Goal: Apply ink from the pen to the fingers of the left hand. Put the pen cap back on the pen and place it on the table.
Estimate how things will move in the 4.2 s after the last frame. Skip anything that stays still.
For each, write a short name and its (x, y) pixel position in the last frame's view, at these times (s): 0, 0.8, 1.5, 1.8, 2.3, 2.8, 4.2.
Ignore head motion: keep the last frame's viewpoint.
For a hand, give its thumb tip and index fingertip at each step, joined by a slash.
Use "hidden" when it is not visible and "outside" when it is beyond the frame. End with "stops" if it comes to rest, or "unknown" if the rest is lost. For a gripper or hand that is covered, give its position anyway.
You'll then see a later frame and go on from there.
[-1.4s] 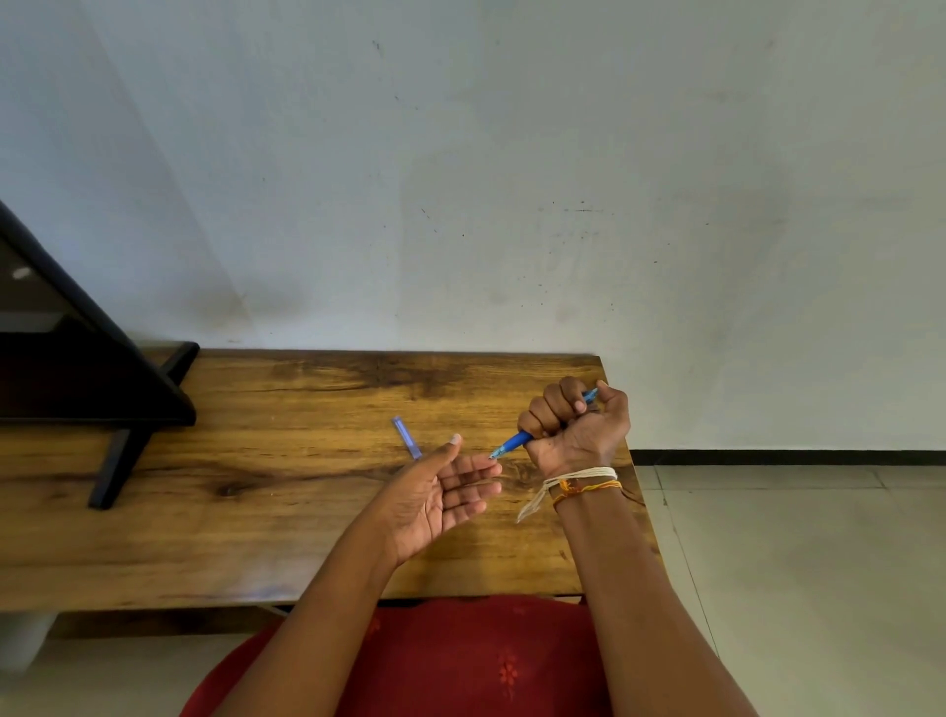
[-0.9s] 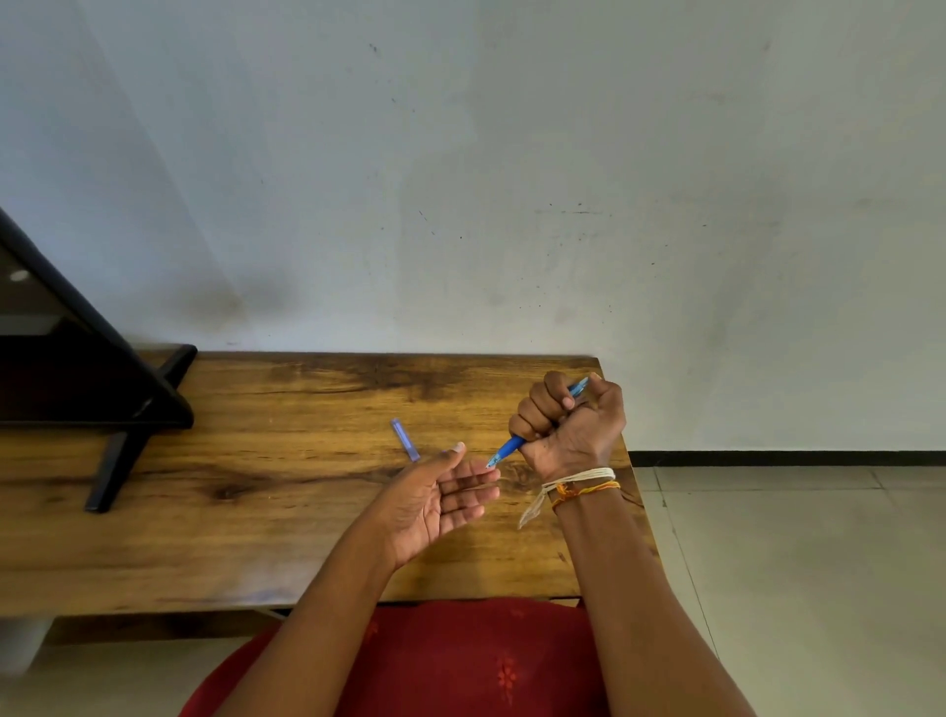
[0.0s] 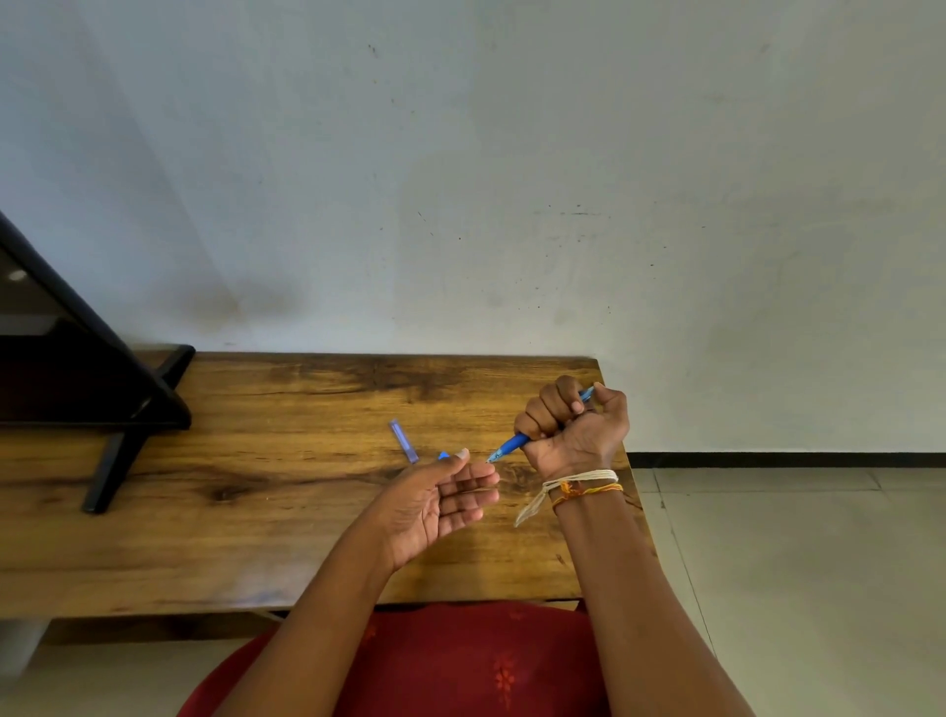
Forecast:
blue pen: (542, 424) (537, 427) (539, 428) (540, 427) (538, 427) (538, 426) (482, 421)
left hand: (473, 453)/(497, 472) (479, 456)/(494, 469) (485, 466)/(499, 469) (477, 455)/(496, 468) (475, 453)/(492, 469) (476, 454)/(493, 467) (431, 454)/(438, 456)
right hand: (586, 385)/(575, 414) (581, 382)/(570, 413) (585, 387)/(573, 418) (588, 380)/(572, 413) (580, 379)/(568, 412) (583, 383)/(572, 414) (469, 430)/(485, 431)

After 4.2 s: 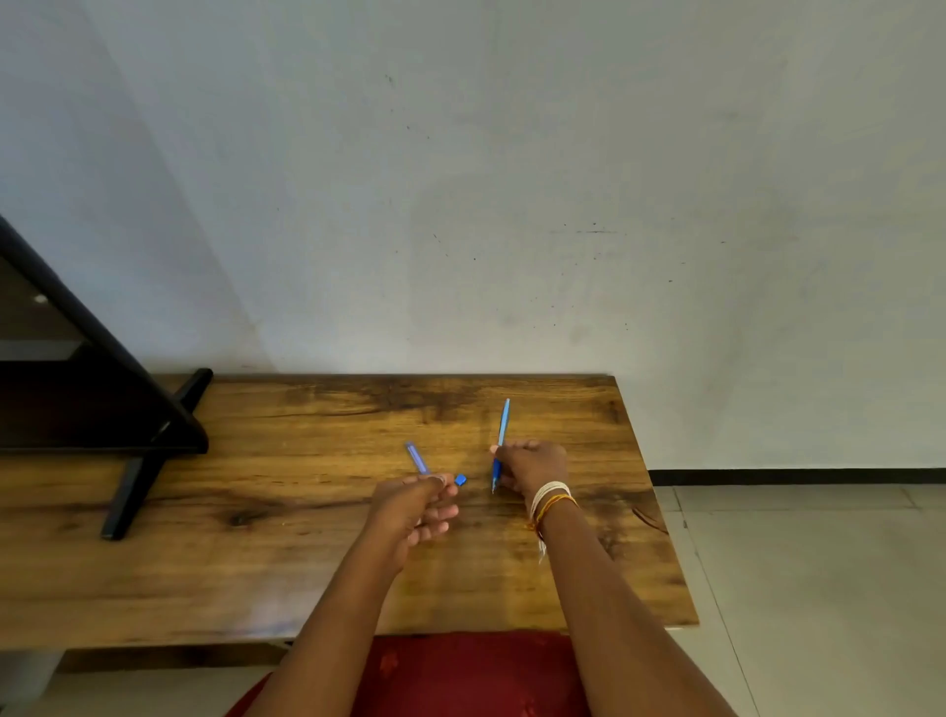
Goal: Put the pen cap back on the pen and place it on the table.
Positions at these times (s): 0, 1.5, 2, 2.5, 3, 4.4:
small translucent purple tube: (418, 463) (417, 458) (412, 451) (399, 443) stops
small blue cap: (460, 479) hidden hidden hidden hidden (430, 452)
left hand: (448, 477)/(455, 479) (423, 458)/(414, 471) (420, 449)/(416, 453) (411, 437)/(414, 438) (413, 438)/(416, 434) (422, 442)/(424, 438)
right hand: (486, 451)/(502, 453) (463, 465)/(464, 458) (441, 477)/(446, 476) (430, 458)/(431, 449) (431, 450)/(433, 443) (437, 459)/(441, 457)

